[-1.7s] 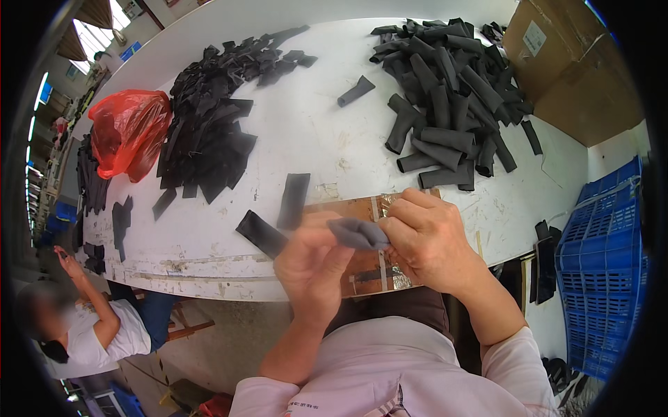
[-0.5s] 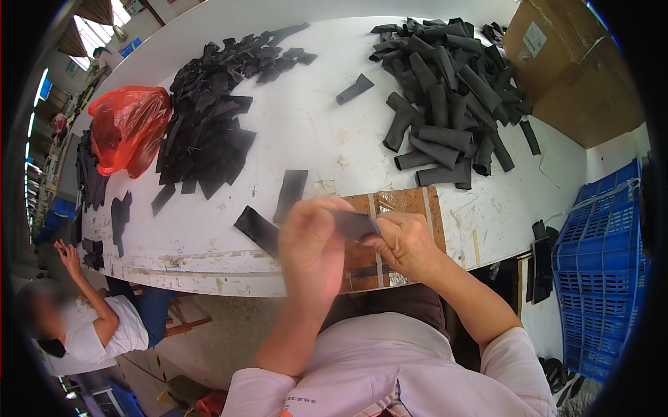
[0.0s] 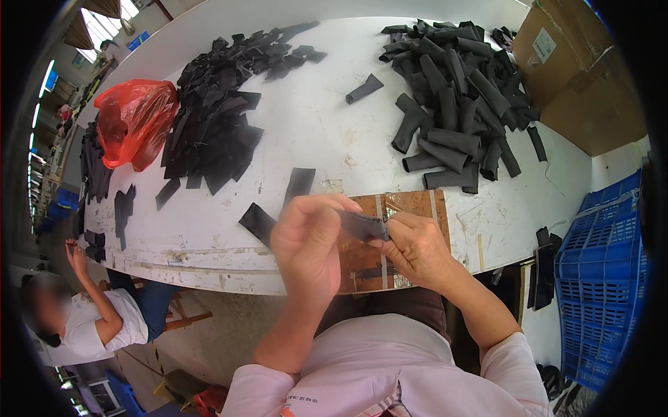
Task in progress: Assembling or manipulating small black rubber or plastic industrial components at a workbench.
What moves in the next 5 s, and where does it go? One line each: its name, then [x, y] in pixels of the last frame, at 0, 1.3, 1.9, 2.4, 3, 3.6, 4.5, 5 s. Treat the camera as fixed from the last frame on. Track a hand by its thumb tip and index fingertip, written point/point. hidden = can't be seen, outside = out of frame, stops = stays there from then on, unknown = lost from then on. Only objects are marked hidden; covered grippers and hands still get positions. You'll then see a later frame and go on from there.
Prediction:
dark gray fabric sleeve: [363, 226] [458, 57] [442, 79] stops
dark gray fabric sleeve: [299, 187] [299, 187] [323, 239] [373, 255] [368, 259] [367, 265] [367, 293] [354, 276]
left hand: [327, 211]/[338, 210] [289, 183]/[269, 176] [307, 246]/[321, 240] [360, 289]/[342, 266] [367, 286]/[361, 279] [358, 285]/[358, 280] [356, 304]/[352, 302] [362, 297]/[354, 291]
right hand: [374, 247]/[394, 242] [454, 99]/[431, 125] [332, 292]/[347, 259] [374, 277]/[396, 286] [381, 288]/[390, 292] [366, 305]/[379, 284] [377, 300]/[374, 299] [369, 295]/[370, 290]

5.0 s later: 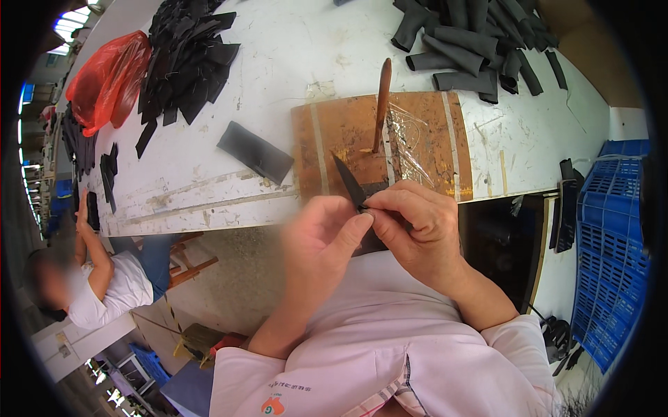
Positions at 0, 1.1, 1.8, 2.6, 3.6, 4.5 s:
dark gray fabric sleeve: [353, 188] [365, 177] [368, 187] [373, 215] [342, 98] [365, 117]
left hand: [365, 217]/[355, 210] [346, 197]/[338, 181] [343, 191]/[336, 176] [302, 219]/[396, 120] [300, 98]/[310, 61] [391, 103]/[386, 88]
right hand: [374, 215]/[375, 207] [375, 192]/[380, 204] [377, 204]/[392, 196] [421, 133]/[413, 161] [358, 65]/[373, 102] [375, 143]/[395, 131]

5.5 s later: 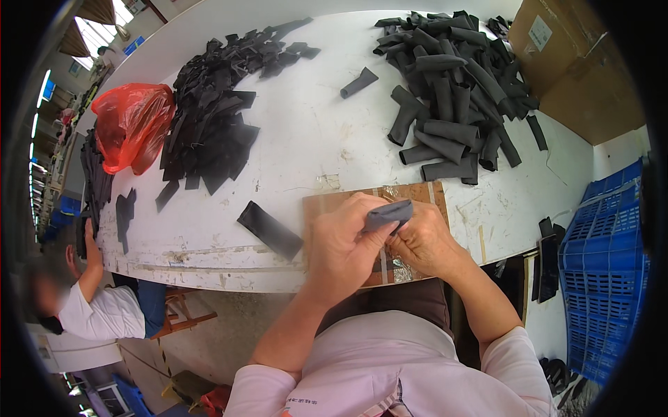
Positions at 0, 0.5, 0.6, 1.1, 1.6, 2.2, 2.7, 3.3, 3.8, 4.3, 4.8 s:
dark gray fabric sleeve: [388, 216] [383, 221] [361, 218] [388, 209] hidden hidden hidden hidden hidden hidden hidden
dark gray fabric sleeve: [270, 230] [270, 230] [270, 230] [270, 230] [269, 209] [350, 269] [331, 268] [350, 264] [357, 263] stops
left hand: [388, 219]/[390, 211] [367, 219]/[383, 202] [325, 215]/[349, 201] [353, 208]/[367, 203] [276, 205]/[272, 210] [367, 238]/[363, 230] [331, 243]/[335, 244] [370, 276]/[356, 274] [358, 273]/[359, 267] [366, 273]/[364, 265] [361, 269]/[359, 270]
right hand: [378, 236]/[384, 225] [381, 235]/[391, 226] [381, 238]/[397, 230] [386, 229]/[392, 224] [420, 214]/[408, 225] [393, 232]/[394, 221] [365, 259]/[363, 245] [372, 266]/[380, 260] [386, 270]/[382, 262] [388, 271]/[385, 260] [375, 288]/[378, 259]

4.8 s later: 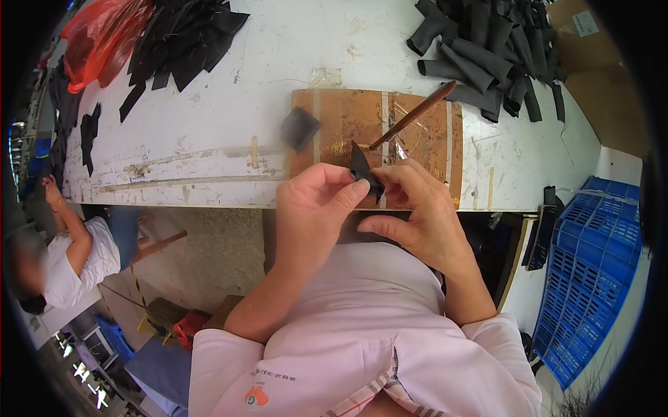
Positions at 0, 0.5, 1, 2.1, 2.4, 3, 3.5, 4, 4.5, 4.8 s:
dark gray fabric sleeve: [364, 173] [363, 168] [372, 165] [376, 156] [386, 166] [385, 146] [384, 144] [378, 151] [391, 245] [407, 174]
left hand: [364, 185]/[360, 186] [371, 199]/[360, 196] [365, 176]/[362, 177] [386, 185]/[387, 179] [357, 157]/[350, 145] [382, 185]/[374, 182] [364, 173]/[356, 169] [359, 177]/[353, 152] [382, 253]/[412, 211] [392, 174]/[388, 155]
right hand: [375, 213]/[385, 176] [382, 197]/[383, 192] [389, 177]/[388, 179] [394, 189]/[398, 171] [395, 174]/[402, 164] [392, 183]/[388, 177] [396, 172]/[399, 168] [388, 187]/[386, 178] [412, 199]/[398, 205] [406, 175]/[415, 172]

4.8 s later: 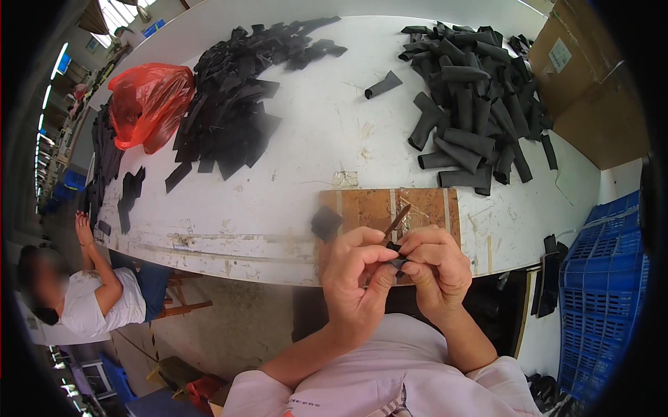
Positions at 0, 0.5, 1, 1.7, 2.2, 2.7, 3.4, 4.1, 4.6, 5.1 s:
dark gray fabric sleeve: [396, 259] [380, 249] [408, 240] [353, 217] [400, 221] [371, 220] [488, 85] [465, 102] stops
small black fabric square: [326, 222] [326, 222] [326, 222] [326, 222] [326, 222] [327, 221] [328, 221] [358, 255] [321, 89] [329, 67]
left hand: [391, 259]/[388, 246] [368, 198]/[397, 175] [392, 229]/[398, 198] [343, 227]/[351, 213] [415, 230]/[413, 220] [341, 201]/[361, 199] [314, 202]/[307, 195] [346, 241]/[345, 242] [272, 109]/[244, 89] [250, 125]/[243, 115]
right hand: [401, 258]/[407, 256] [423, 214]/[420, 226] [408, 203]/[410, 218] [381, 239]/[401, 217] [395, 236]/[401, 233] [385, 238]/[403, 233] [465, 139]/[438, 155] [380, 270]/[384, 260] [422, 231]/[425, 234] [427, 231]/[431, 237]

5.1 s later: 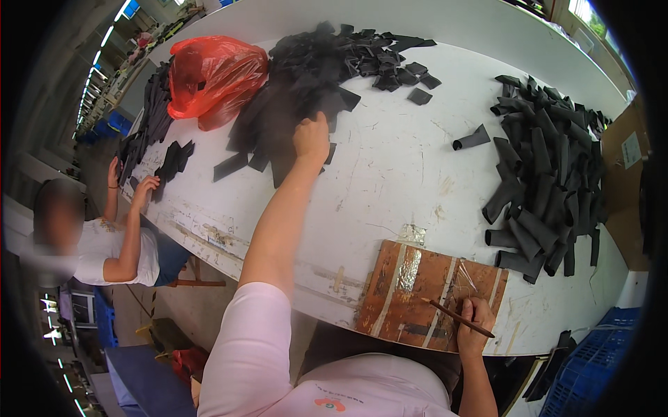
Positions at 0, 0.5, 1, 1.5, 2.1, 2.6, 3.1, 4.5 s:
bunch of flat black fabric pieces: [286, 131] [316, 163] [338, 221] [337, 227] stops
flat black fabric piece: hidden hidden [311, 134] [321, 110] [329, 106] hidden hidden hidden
flat black fabric strip: [231, 166] [231, 166] [231, 166] [231, 166] [231, 166] [231, 166] [218, 174] hidden
left hand: [321, 133]/[316, 121] [311, 198]/[326, 178] [318, 274]/[328, 252] [330, 124]/[327, 117] [304, 146]/[312, 135] [250, 150]/[238, 131] [249, 139]/[242, 137] [360, 142]/[348, 147]

